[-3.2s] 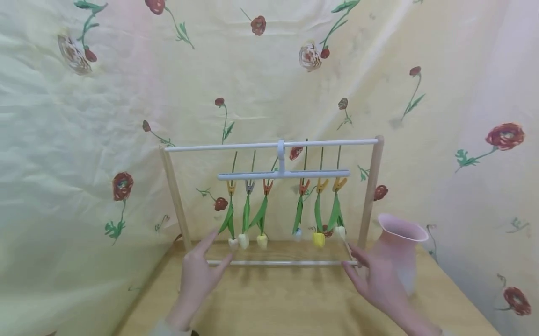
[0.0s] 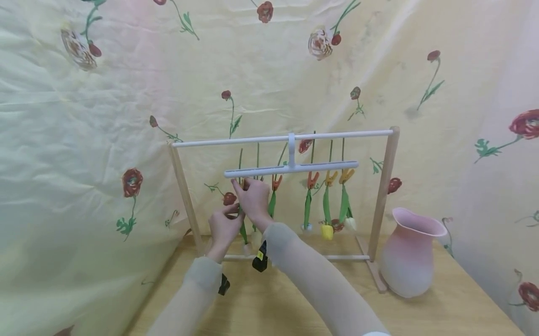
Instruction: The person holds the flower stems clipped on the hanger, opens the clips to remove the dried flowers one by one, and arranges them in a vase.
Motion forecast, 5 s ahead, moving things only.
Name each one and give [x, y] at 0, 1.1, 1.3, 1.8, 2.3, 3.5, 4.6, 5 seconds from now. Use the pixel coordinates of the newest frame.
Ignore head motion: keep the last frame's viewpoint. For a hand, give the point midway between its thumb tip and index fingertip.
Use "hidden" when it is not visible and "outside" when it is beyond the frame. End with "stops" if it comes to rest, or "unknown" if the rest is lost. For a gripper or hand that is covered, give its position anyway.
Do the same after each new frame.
pale pink-white tulip: [242, 217] [226, 294] [243, 302] [266, 291] [271, 284] [271, 272] [276, 272] [280, 262]
left hand: [252, 207] [243, 294] [259, 303] [280, 292] [281, 285] [282, 274] [288, 273] [279, 262]
right hand: [244, 188] [240, 185] [240, 187] [242, 190] [254, 184] [298, 267] [302, 272] [312, 262]

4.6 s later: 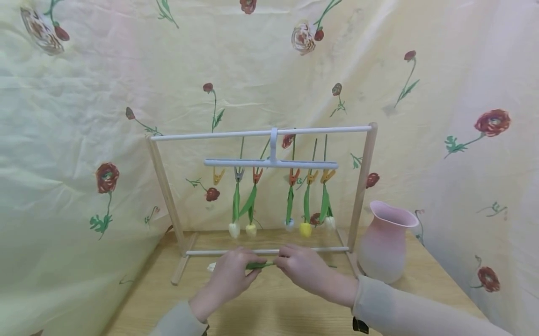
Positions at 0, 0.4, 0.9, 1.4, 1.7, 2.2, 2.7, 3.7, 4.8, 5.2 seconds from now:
pale pink-white tulip: [259, 266] [263, 256] [278, 246] [284, 233] [287, 220] [312, 181] [351, 148] [397, 155] [387, 179] [381, 187]
left hand: [272, 267] [263, 256] [249, 244] [249, 246] [250, 243] [246, 240] [241, 232] [241, 224] stops
right hand: [285, 265] [294, 255] [308, 244] [317, 235] [323, 224] [350, 195] [378, 171] [400, 172] [395, 202] [394, 206]

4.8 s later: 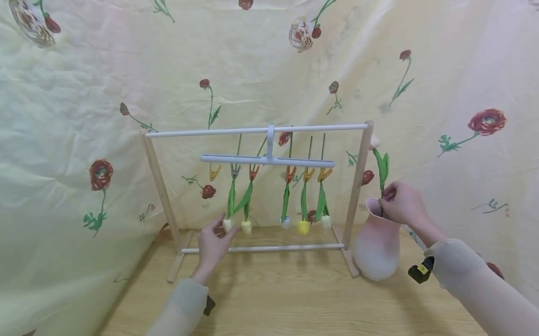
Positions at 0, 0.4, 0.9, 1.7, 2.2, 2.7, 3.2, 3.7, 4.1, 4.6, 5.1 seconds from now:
pale pink-white tulip: [382, 177] [377, 185] [376, 202] hidden hidden [380, 209] stops
right hand: [391, 200] [389, 204] [393, 201] [373, 191] [347, 190] [332, 190] [319, 194] [297, 197] [277, 200] [259, 197] [251, 190]

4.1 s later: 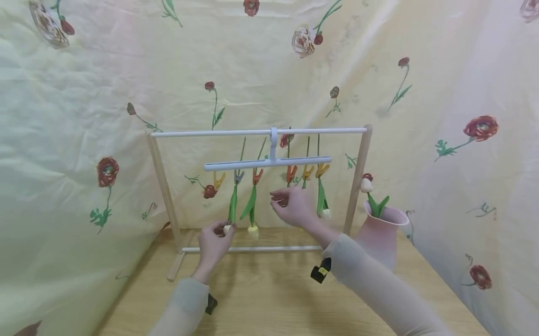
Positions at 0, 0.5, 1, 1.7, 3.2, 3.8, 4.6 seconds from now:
cream-white tulip: [233, 203] [232, 203] [232, 204] [234, 206] [218, 230] [212, 260] [248, 271]
gray-blue clip: [238, 177] [238, 177] [238, 177] [240, 180] [244, 175] [241, 174] [253, 162]
left hand: [242, 225] [241, 225] [241, 226] [243, 228] [220, 247] [204, 272] [239, 278]
right hand: [278, 199] [261, 197] [253, 190] [245, 182] [243, 180] [241, 179] [252, 180]

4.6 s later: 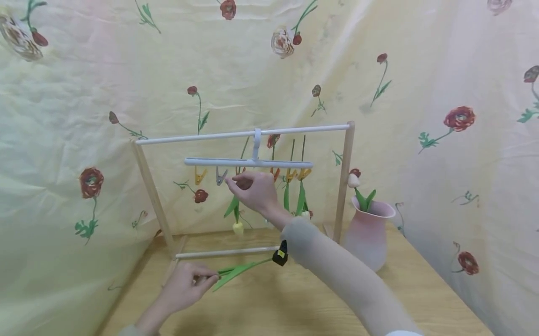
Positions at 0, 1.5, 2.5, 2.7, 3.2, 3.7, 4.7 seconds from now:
cream-white tulip: [237, 272] [256, 274] [282, 218] [303, 179] [363, 142] [367, 150] [369, 176]
left hand: [229, 279] [247, 279] [251, 266] [250, 263] [246, 250] [244, 235] [238, 204]
right hand: [237, 182] [278, 273] [302, 221] [323, 187] [371, 147] [376, 155] [379, 183]

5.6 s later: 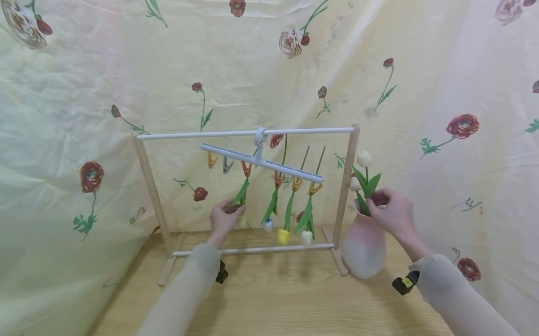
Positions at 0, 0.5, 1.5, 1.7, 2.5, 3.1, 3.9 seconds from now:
cream-white tulip: [368, 189] [367, 204] stops
pale yellow tulip: [242, 194] [248, 199] [246, 206] [246, 206] [249, 208] [249, 209] [245, 220]
orange-red clip: [247, 169] [247, 169] [247, 169] [247, 169] [247, 169] [250, 178] [246, 180]
left hand: [249, 203] [260, 210] [261, 216] [261, 217] [265, 217] [266, 219] [261, 231]
right hand: [379, 199] [381, 200] [289, 189] [276, 186] [258, 181] [255, 178] [255, 176]

